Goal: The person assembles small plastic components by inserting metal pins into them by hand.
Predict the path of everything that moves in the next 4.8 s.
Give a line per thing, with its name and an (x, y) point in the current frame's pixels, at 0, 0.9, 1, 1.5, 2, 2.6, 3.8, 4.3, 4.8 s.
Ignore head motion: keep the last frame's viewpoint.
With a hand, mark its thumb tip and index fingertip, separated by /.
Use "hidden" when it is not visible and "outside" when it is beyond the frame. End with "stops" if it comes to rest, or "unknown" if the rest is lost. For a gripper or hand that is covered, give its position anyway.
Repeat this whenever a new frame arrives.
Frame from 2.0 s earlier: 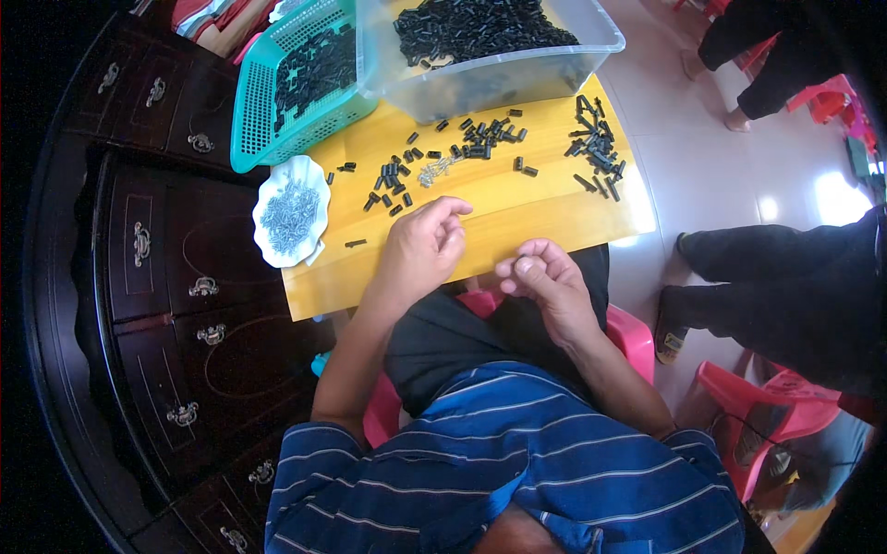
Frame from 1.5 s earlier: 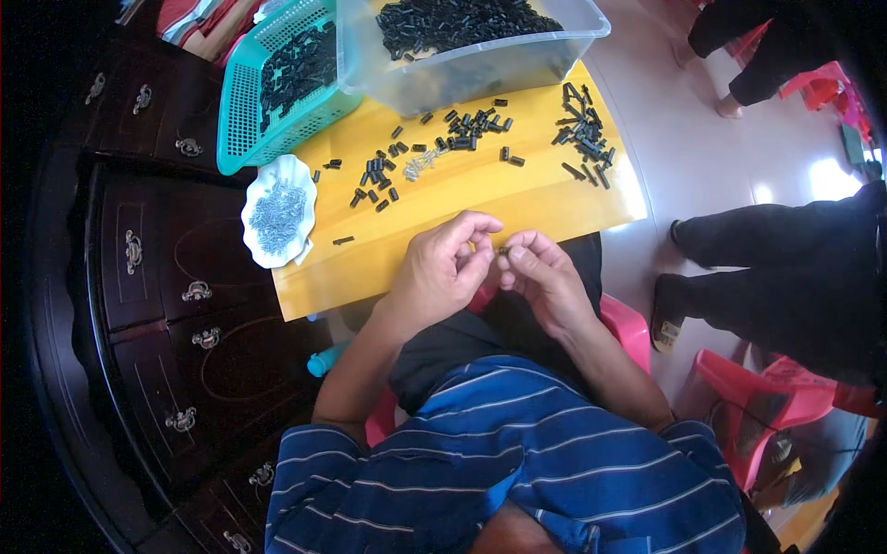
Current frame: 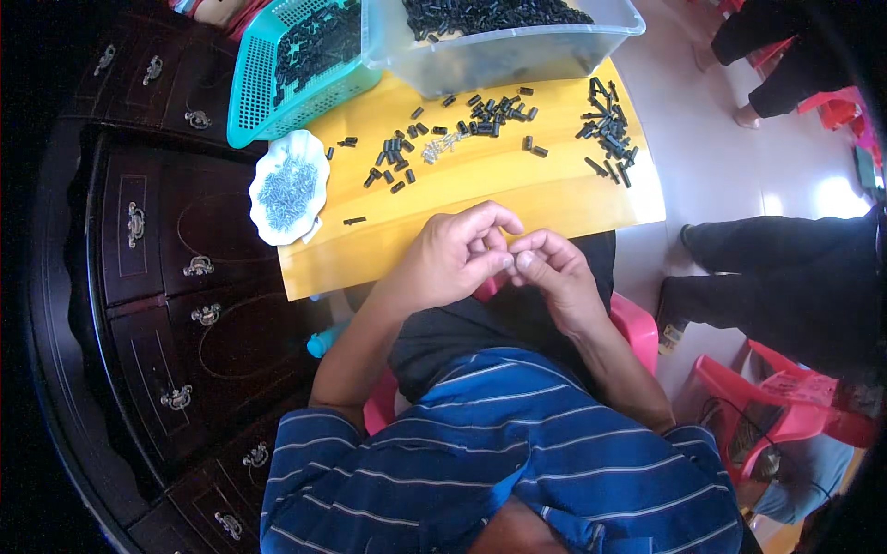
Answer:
black plastic sleeve: hidden (517, 252) (516, 252) (513, 252) (517, 253) (521, 240) (520, 247) (492, 255) (456, 299)
small black plastic insert: hidden hidden hidden hidden (508, 130) (517, 220) (516, 241) hidden hidden
left hand: (505, 259)/(513, 234) (506, 126)/(498, 121) (505, 127)/(497, 122) (505, 122)/(497, 118) (499, 137)/(495, 133) (505, 217)/(509, 213) (508, 238)/(510, 240) (484, 276)/(488, 238) (452, 307)/(449, 288)
right hand: (522, 257)/(513, 250) (529, 250)/(516, 247) (530, 250)/(517, 246) (526, 249)/(515, 247) (530, 249)/(517, 245) (536, 242)/(525, 235) (526, 248)/(525, 244) (501, 261)/(488, 253) (469, 293)/(456, 296)

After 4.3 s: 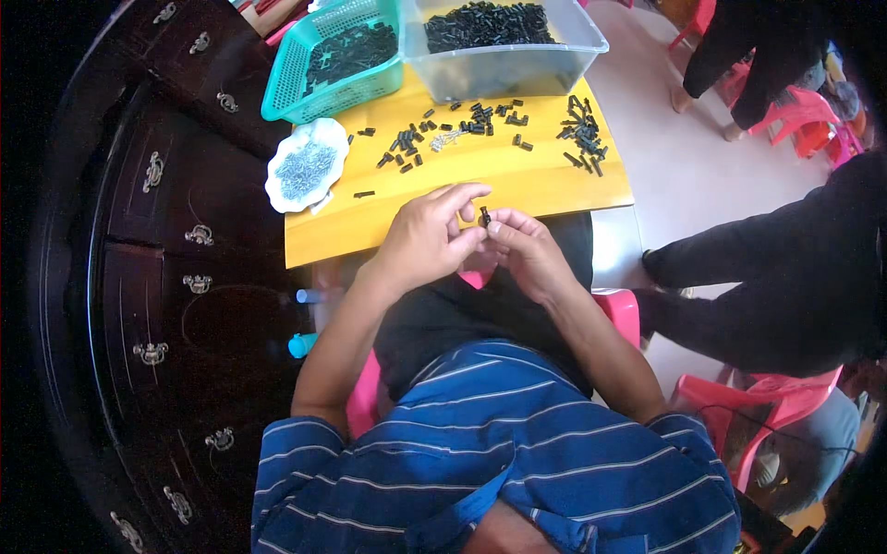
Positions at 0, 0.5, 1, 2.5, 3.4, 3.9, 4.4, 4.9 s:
black plastic sleeve: (485, 220) (453, 250) (442, 255) hidden hidden hidden hidden hidden
left hand: (479, 230)/(483, 199) (449, 258)/(448, 236) (442, 264)/(443, 244) (400, 171)/(401, 162) (490, 219)/(493, 209) (459, 162)/(454, 141) (463, 180)/(461, 163) (469, 167)/(467, 161)
right hand: (493, 224)/(482, 220) (465, 243)/(452, 249) (455, 248)/(442, 253) (464, 245)/(457, 256) (508, 212)/(497, 218) (503, 215)/(496, 223) stops

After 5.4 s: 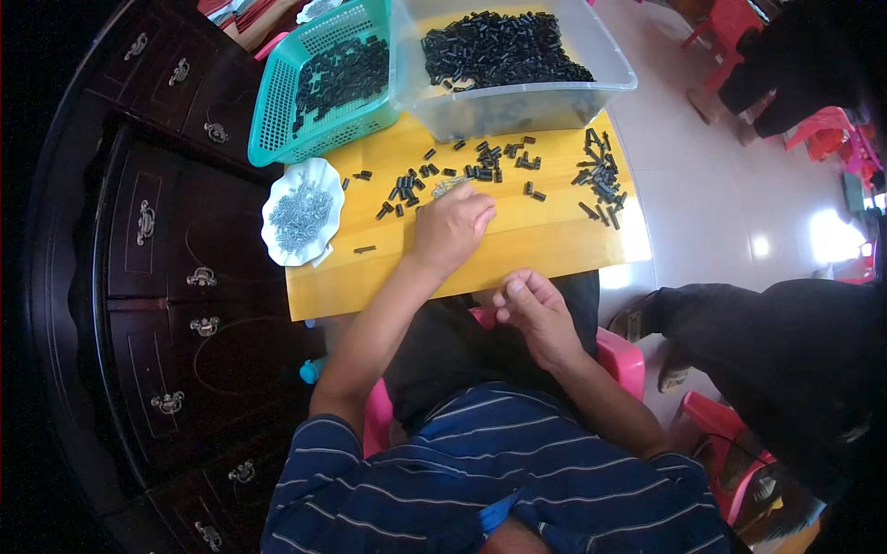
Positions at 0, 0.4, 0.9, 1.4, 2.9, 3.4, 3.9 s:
small metal pin: (489, 231) (493, 247) (499, 270) (505, 277) hidden hidden hidden
left hand: (491, 210)/(489, 204) (485, 233)/(482, 231) (499, 276)/(503, 263) (501, 277)/(504, 256) (517, 166)/(512, 163) (504, 164)/(497, 160) (499, 174)/(497, 170)

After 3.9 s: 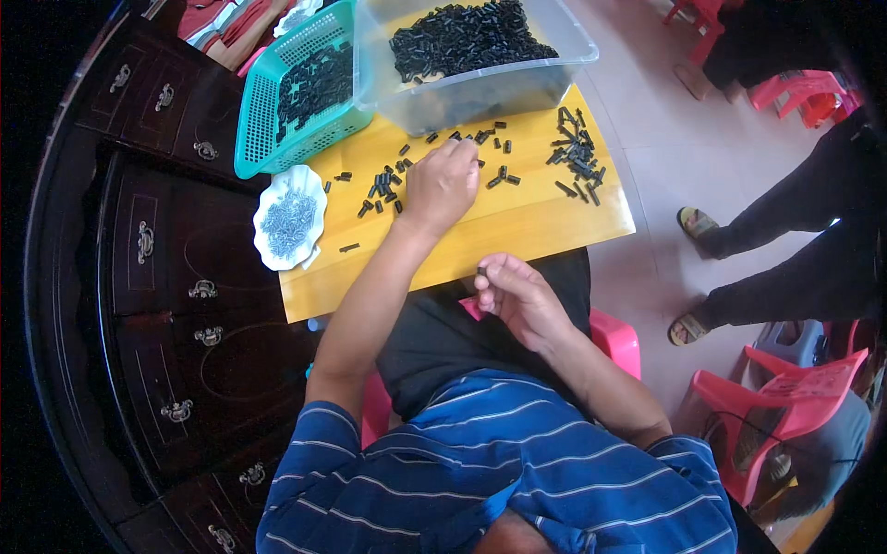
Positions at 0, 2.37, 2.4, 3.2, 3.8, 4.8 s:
small black plastic insert: (481, 162) (475, 271) (475, 271) hidden hidden hidden
left hand: (473, 161)/(470, 157) (466, 269)/(470, 266) (467, 269)/(471, 266) (475, 268)/(480, 256) (481, 277)/(487, 246) (487, 279)/(494, 252)

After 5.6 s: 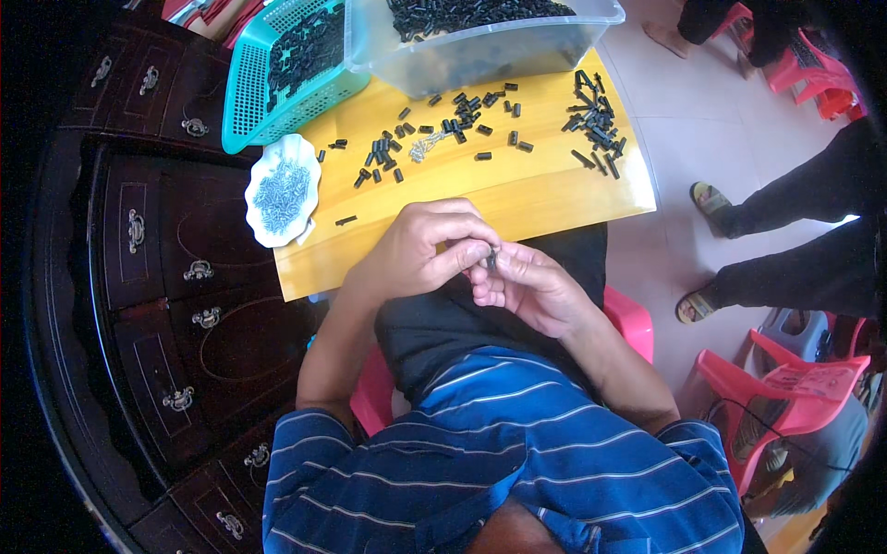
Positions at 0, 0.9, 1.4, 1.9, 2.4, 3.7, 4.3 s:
black plastic sleeve: (482, 157) (482, 157) (482, 157) (485, 172) hidden (491, 252) (469, 256)
left hand: (482, 250)/(490, 242) (482, 252)/(491, 229) (381, 121)/(380, 99) (479, 179)/(478, 171) (486, 250)/(492, 236) (447, 169)/(440, 169) (451, 258)/(453, 245)
right hand: (504, 254)/(479, 260) (505, 251)/(482, 248) (498, 250)/(481, 248) (504, 245)/(491, 240) (507, 240)/(501, 240) (503, 248)/(492, 248) (481, 252)/(473, 248)

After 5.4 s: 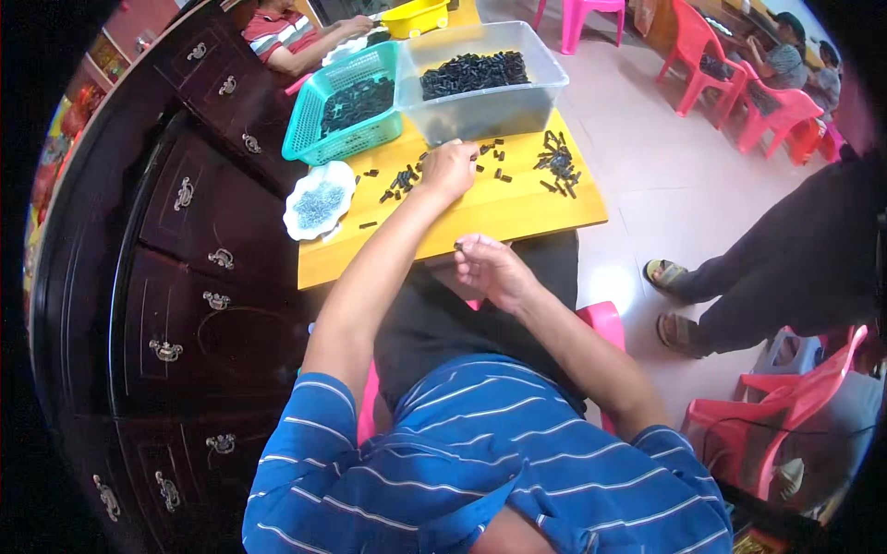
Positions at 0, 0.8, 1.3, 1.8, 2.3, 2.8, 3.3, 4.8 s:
black plastic sleeve: (459, 247) (458, 246) (453, 254) (447, 262) (447, 263) (446, 263) (445, 263) hidden
left hand: (472, 162)/(475, 156) (464, 158)/(462, 157) (428, 250)/(432, 247) (440, 260)/(441, 259) (439, 264)/(442, 262) (450, 276)/(448, 248) (449, 270)/(446, 253) (351, 169)/(349, 153)
right hand: (467, 245)/(461, 243) (467, 245)/(461, 244) (462, 251)/(457, 251) (456, 259)/(454, 261) (451, 269)/(447, 269) (458, 261)/(450, 263) (461, 257)/(448, 259) (442, 286)/(444, 292)

